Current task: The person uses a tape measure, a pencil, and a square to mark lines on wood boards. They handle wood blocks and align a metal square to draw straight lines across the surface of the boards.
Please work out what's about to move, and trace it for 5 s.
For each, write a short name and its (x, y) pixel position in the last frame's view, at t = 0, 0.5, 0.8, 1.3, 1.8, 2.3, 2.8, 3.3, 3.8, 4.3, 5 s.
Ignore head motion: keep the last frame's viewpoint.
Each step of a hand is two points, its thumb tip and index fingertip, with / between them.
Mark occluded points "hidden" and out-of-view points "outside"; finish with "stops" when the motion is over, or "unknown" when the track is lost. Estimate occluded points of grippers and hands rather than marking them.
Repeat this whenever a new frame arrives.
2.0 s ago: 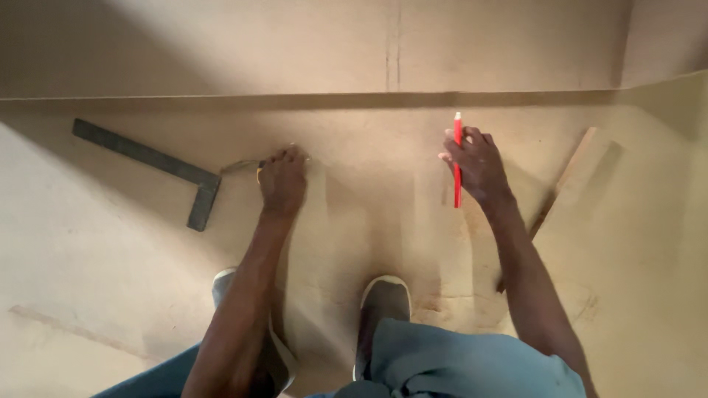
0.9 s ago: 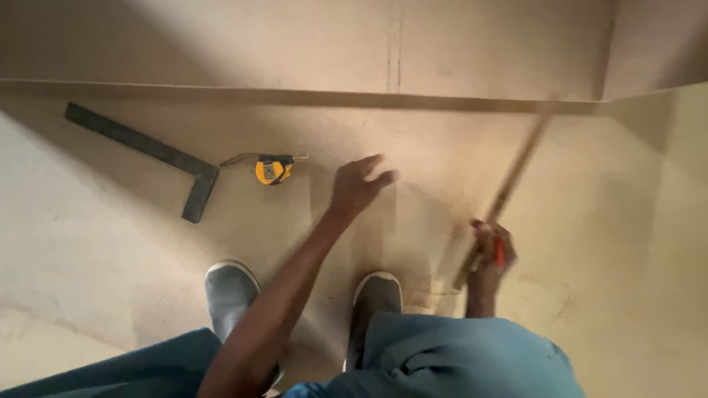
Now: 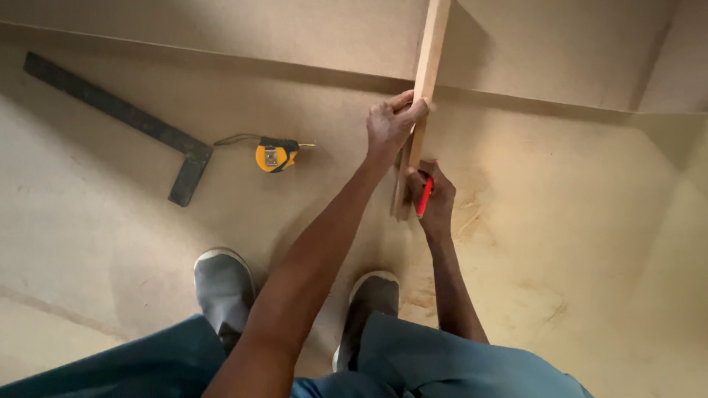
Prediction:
red carpenter pencil: (426, 192) (423, 193) (423, 192) (423, 195) (423, 193) (422, 192) (423, 191) (423, 190) (427, 193) (421, 193) (483, 239)
long narrow wood block: (421, 111) (418, 109) (417, 109) (419, 111) (418, 108) (420, 113) (426, 113) (422, 113) (420, 119) (420, 118) (501, 159)
left hand: (422, 101)/(424, 98) (420, 100)/(420, 96) (418, 99)/(419, 95) (420, 103)/(418, 95) (419, 101)/(420, 94) (412, 106)/(413, 100) (410, 101)/(408, 94) (415, 101)/(420, 99) (420, 105)/(415, 97) (413, 105)/(414, 99) (418, 121)/(406, 92)
right hand: (410, 172)/(413, 167) (406, 171)/(413, 169) (404, 170)/(412, 169) (406, 172)/(411, 170) (406, 172)/(411, 170) (407, 173)/(412, 171) (408, 171)/(412, 168) (405, 172)/(415, 172) (407, 173)/(412, 172) (405, 174)/(413, 170) (475, 214)/(493, 211)

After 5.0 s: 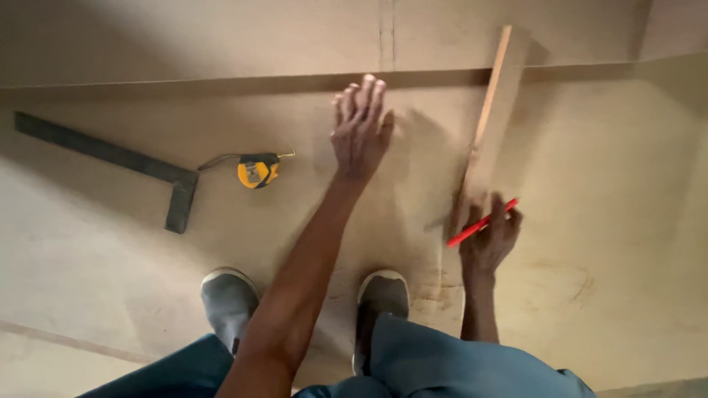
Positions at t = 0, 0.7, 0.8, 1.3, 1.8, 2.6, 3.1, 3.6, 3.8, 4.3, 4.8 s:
red carpenter pencil: (483, 222) outside outside outside (446, 44) (435, 54) (435, 56) (450, 73) (450, 73) (477, 94) (401, 192)
long narrow wood block: (487, 135) (502, 130) stops
left hand: (395, 109)/(377, 80) (366, 109)/(338, 69) (365, 109)/(338, 70) (365, 106)/(338, 69) (365, 108)/(340, 69) (366, 108)/(340, 69) (365, 108)/(340, 69) (365, 110)/(340, 70) (366, 108)/(340, 70) (364, 108)/(340, 68) (257, 159)/(219, 143)
right hand: (471, 197)/(490, 191) outside outside outside (427, 9)/(416, 15) (411, 26)/(403, 32) (410, 30)/(402, 36) (429, 45)/(419, 46) (428, 47)/(417, 51) (464, 69)/(459, 54) (397, 169)/(400, 155)

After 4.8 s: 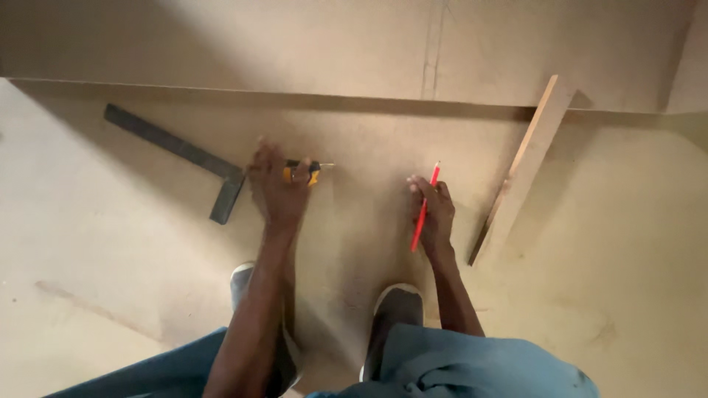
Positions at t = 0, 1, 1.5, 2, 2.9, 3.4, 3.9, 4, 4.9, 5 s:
red carpenter pencil: (426, 207) (384, 182) (601, 108) (637, 106) (610, 110) (616, 102) (567, 128) (596, 136) (507, 88) (498, 85)
yellow and black tape measure: (300, 172) (348, 175) (260, 87) (285, 68) (327, 77) (302, 81) (328, 81) (327, 82) (299, 88) (299, 88)
left hand: (300, 162)/(270, 144) (350, 189)/(342, 153) (273, 89)/(263, 76) (295, 67)/(296, 68) (328, 75)/(331, 74) (333, 71)/(335, 80) (334, 76)/(335, 79) (335, 75)/(335, 76) (340, 78)/(343, 78) (341, 79)/(344, 79)
right hand: (424, 185)/(429, 173) (383, 183)/(376, 167) (595, 98)/(588, 103) (636, 107)/(634, 98) (612, 103)/(614, 101) (616, 102)/(620, 97) (567, 116)/(561, 110) (596, 108)/(569, 108) (478, 74)/(465, 79) (468, 74)/(458, 80)

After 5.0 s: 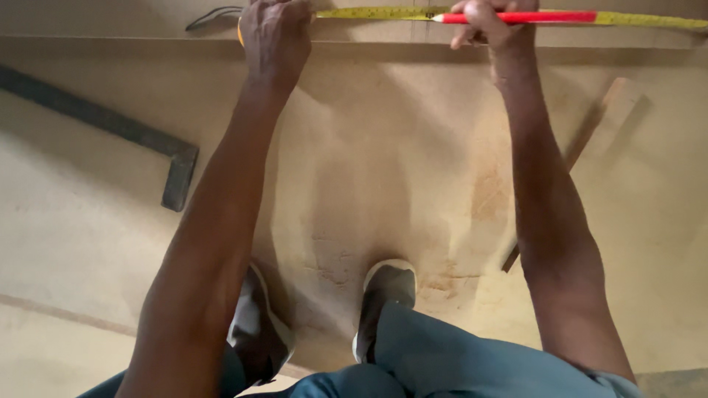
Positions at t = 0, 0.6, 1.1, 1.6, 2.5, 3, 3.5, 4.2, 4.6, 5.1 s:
red carpenter pencil: (514, 18) (508, 14) (506, 16) (508, 15) (508, 15) (506, 14) (491, 14) (489, 17) (487, 18) (513, 15)
right hand: (476, 2)/(461, 12) (467, 4)/(459, 15) (465, 3)/(460, 14) (463, 4)/(461, 26) (463, 5)/(460, 15) (463, 6)/(458, 17) (441, 11)/(444, 19) (446, 6)/(443, 21) (444, 5)/(441, 22) (470, 4)/(470, 14)

